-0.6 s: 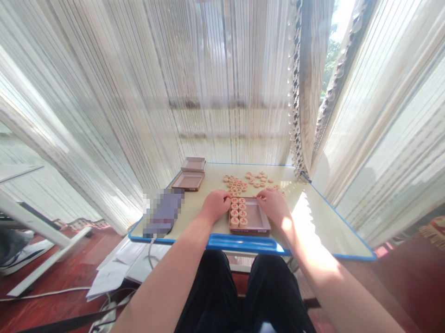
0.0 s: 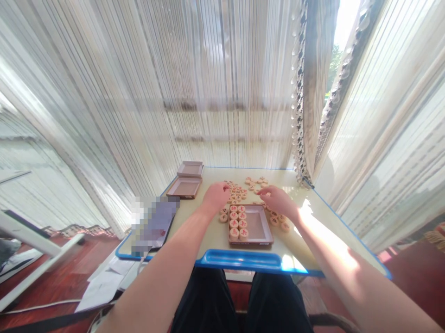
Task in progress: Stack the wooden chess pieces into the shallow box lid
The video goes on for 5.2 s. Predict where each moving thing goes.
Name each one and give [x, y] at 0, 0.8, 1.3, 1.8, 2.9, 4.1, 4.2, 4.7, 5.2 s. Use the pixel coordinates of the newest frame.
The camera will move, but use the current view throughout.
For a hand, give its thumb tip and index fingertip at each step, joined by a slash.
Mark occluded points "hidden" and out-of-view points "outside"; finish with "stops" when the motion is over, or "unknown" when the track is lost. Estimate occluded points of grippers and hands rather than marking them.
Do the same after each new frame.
left hand: [226, 191]/[230, 190] [247, 181]/[250, 183] [246, 183]/[246, 183] [245, 179]/[242, 186] [247, 181]/[251, 180] [240, 179]/[244, 179] stops
right hand: [263, 196]/[257, 195] [252, 183]/[250, 185] [251, 184]/[252, 183] [252, 183]/[253, 184] [254, 180]/[254, 181] [264, 183]/[261, 183] [265, 185]/[262, 184] [271, 176]/[265, 177] [267, 180]/[267, 181]

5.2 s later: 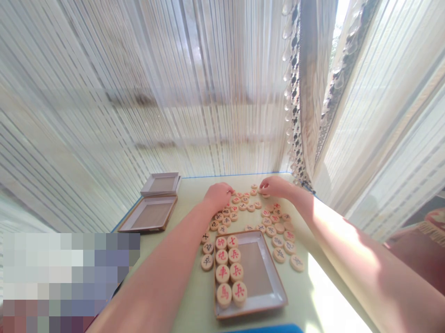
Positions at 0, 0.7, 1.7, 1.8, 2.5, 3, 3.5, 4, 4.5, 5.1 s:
left hand: [229, 193]/[234, 195] [231, 194]/[233, 195] [227, 192]/[233, 194] [224, 190]/[232, 190] [209, 200]/[219, 199] [218, 211]/[223, 210] [207, 211]/[214, 211] [206, 210]/[213, 210] [207, 209]/[214, 210] [224, 213]/[229, 213]
right hand: [261, 191]/[261, 191] [258, 191]/[257, 193] [261, 194]/[264, 199] [263, 192]/[265, 199] [252, 210]/[248, 212] [248, 212]/[239, 213] [244, 217]/[236, 217] [247, 232]/[241, 238] [250, 221]/[242, 225] [267, 205]/[260, 206]

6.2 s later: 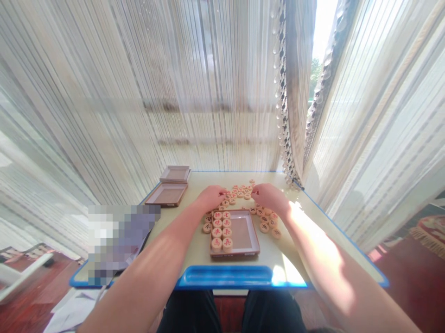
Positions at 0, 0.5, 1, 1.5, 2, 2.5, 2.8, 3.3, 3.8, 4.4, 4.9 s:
round wooden chess piece with black character: hidden hidden hidden hidden hidden hidden [242, 206] [246, 214] [247, 220] stops
left hand: [225, 196]/[229, 195] [227, 196]/[229, 197] [222, 194]/[227, 194] [230, 198]/[227, 200] [235, 194]/[234, 192] [238, 201]/[236, 198] [241, 207]/[239, 204] [234, 201]/[234, 201] [231, 199]/[229, 205] [230, 198]/[226, 208] [230, 198]/[224, 210]
right hand: [256, 194]/[254, 200] [255, 195]/[253, 201] [254, 195]/[252, 201] [255, 195]/[253, 201] [248, 195]/[244, 194] [244, 208]/[242, 198] [244, 210]/[240, 205] [247, 215]/[243, 209] [246, 223]/[246, 219] stops

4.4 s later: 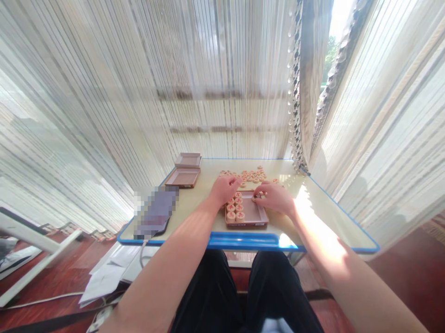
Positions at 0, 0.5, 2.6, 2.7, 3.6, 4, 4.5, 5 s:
round wooden chess piece with black character: hidden hidden [269, 199] [269, 195] [261, 197] [257, 195] [256, 199] [253, 201]
left hand: [240, 179]/[236, 189] [240, 179]/[234, 190] [248, 189]/[250, 187] [248, 191]/[249, 188] [258, 195]/[257, 195] [255, 194]/[253, 193] [251, 199]/[253, 198] [247, 201]/[253, 205]
right hand: [255, 198]/[254, 198] [256, 199]/[253, 198] [270, 197]/[270, 198] [271, 194]/[270, 193] [260, 200]/[258, 195] [259, 200]/[257, 193] [256, 204]/[253, 200] [255, 207]/[253, 202]

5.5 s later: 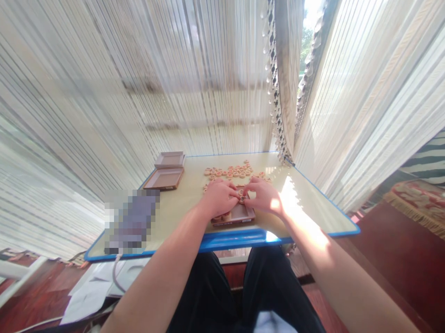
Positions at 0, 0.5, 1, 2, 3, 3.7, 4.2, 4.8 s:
left hand: [237, 198]/[243, 201] [237, 197]/[242, 201] [231, 190]/[237, 192] [201, 173]/[209, 171] [210, 179]/[213, 178] [214, 177]/[212, 178] [216, 173]/[214, 174] [230, 179]/[227, 177]
right hand: [245, 200]/[243, 197] [245, 199]/[244, 199] [246, 195]/[244, 195] [223, 177]/[219, 177] [221, 177]/[217, 178] [217, 178]/[216, 176] [217, 173]/[217, 173] [233, 177]/[231, 177]

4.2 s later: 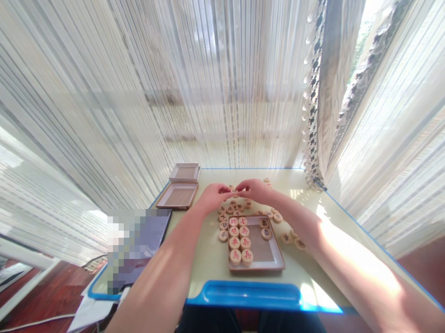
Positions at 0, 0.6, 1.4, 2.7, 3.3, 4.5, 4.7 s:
left hand: [235, 194]/[232, 193] [253, 206]/[249, 202] [267, 223]/[261, 217] [266, 222]/[261, 218] [254, 205]/[254, 203] [229, 192]/[233, 192] [230, 193]/[233, 192]
right hand: [237, 194]/[236, 192] [257, 205]/[253, 202] [267, 220]/[265, 215] [268, 220]/[266, 215] [279, 211]/[275, 204] [248, 199]/[241, 197] [249, 196]/[245, 196]

